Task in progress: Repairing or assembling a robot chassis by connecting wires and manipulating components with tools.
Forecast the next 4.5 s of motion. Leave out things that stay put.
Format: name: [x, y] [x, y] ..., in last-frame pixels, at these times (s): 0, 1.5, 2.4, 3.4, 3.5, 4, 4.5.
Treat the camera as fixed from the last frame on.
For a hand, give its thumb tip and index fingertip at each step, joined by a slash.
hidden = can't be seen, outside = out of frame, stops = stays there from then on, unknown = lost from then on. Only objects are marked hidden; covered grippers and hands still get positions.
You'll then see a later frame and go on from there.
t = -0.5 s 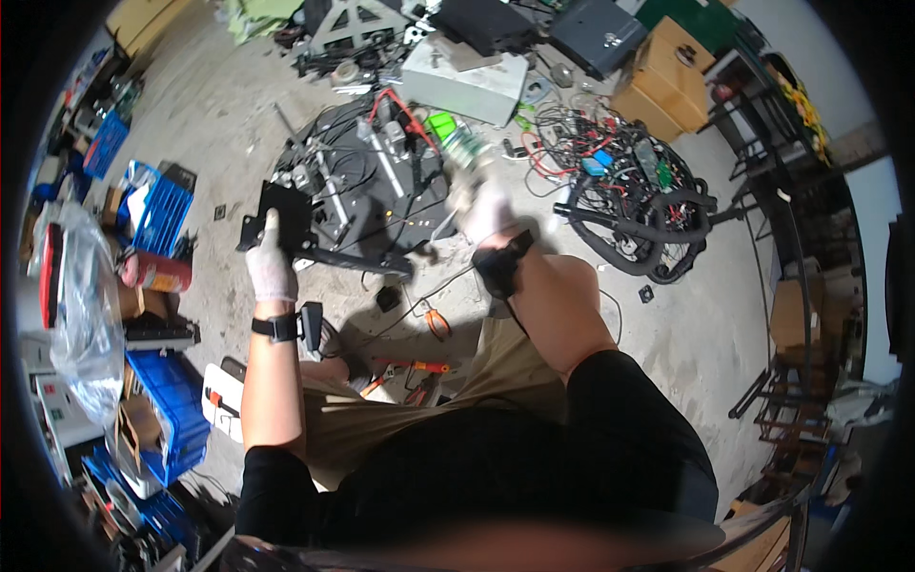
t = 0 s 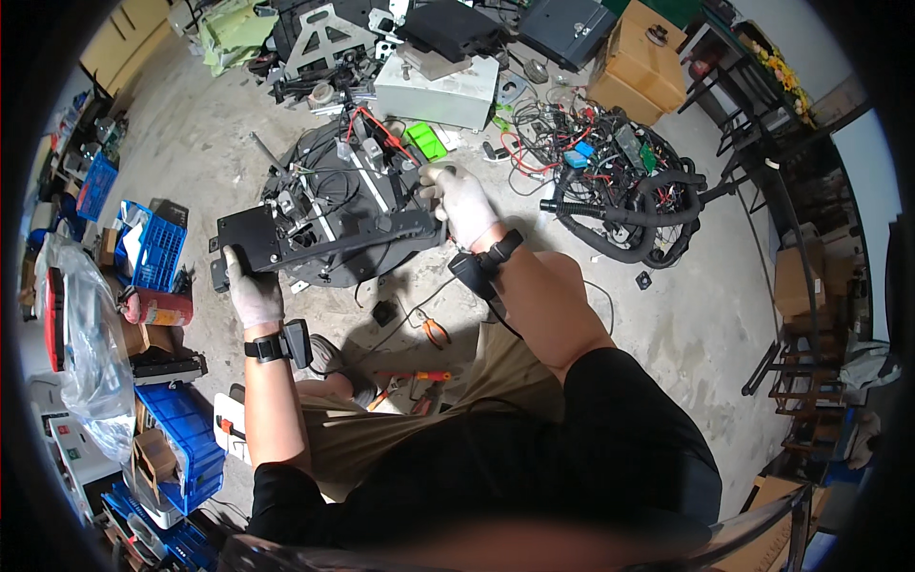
long black metal bracket with end plate: [322, 249] [250, 242] [253, 256] [312, 183] [303, 183] [265, 187] [646, 93]
small black component: hidden hidden hidden hidden hidden [287, 227] [250, 234]
left hand: [226, 248]/[239, 231] [200, 259]/[211, 220] [223, 242]/[235, 264] [376, 264]/[349, 220] [359, 249]/[340, 218] [304, 245]/[293, 201] [272, 238]/[267, 211]
right hand: [438, 165]/[428, 169] [395, 246]/[379, 228] [379, 240]/[380, 245] [359, 238]/[351, 200] [342, 232]/[330, 197] [350, 258]/[351, 248] [616, 158]/[614, 173]

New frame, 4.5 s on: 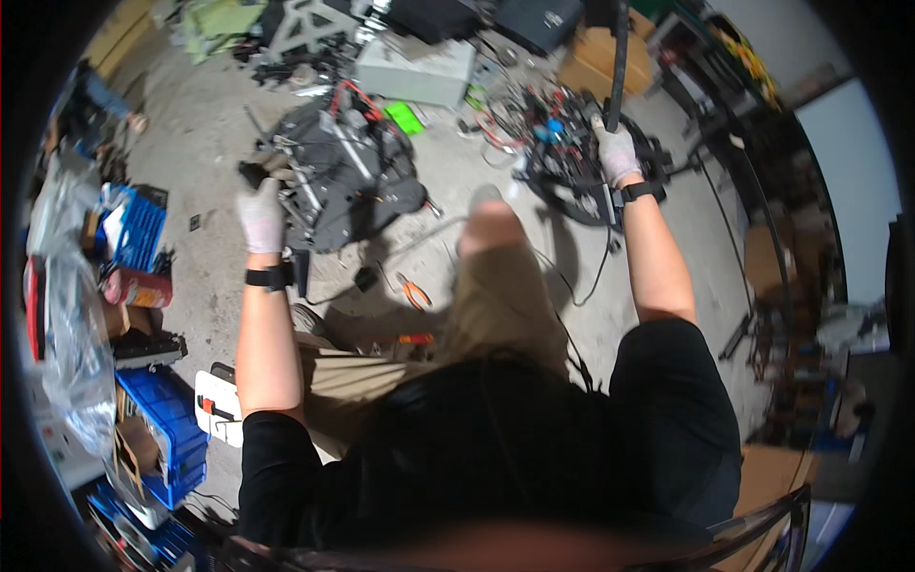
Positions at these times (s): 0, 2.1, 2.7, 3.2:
long black metal bracket with end plate: [619, 64] [787, 72] [443, 62] [304, 200]
small black component: [254, 174] hidden [199, 226] [323, 236]
right hand: [592, 120]/[590, 134] [778, 76]/[757, 68] [444, 114]/[420, 123] [382, 247]/[384, 255]

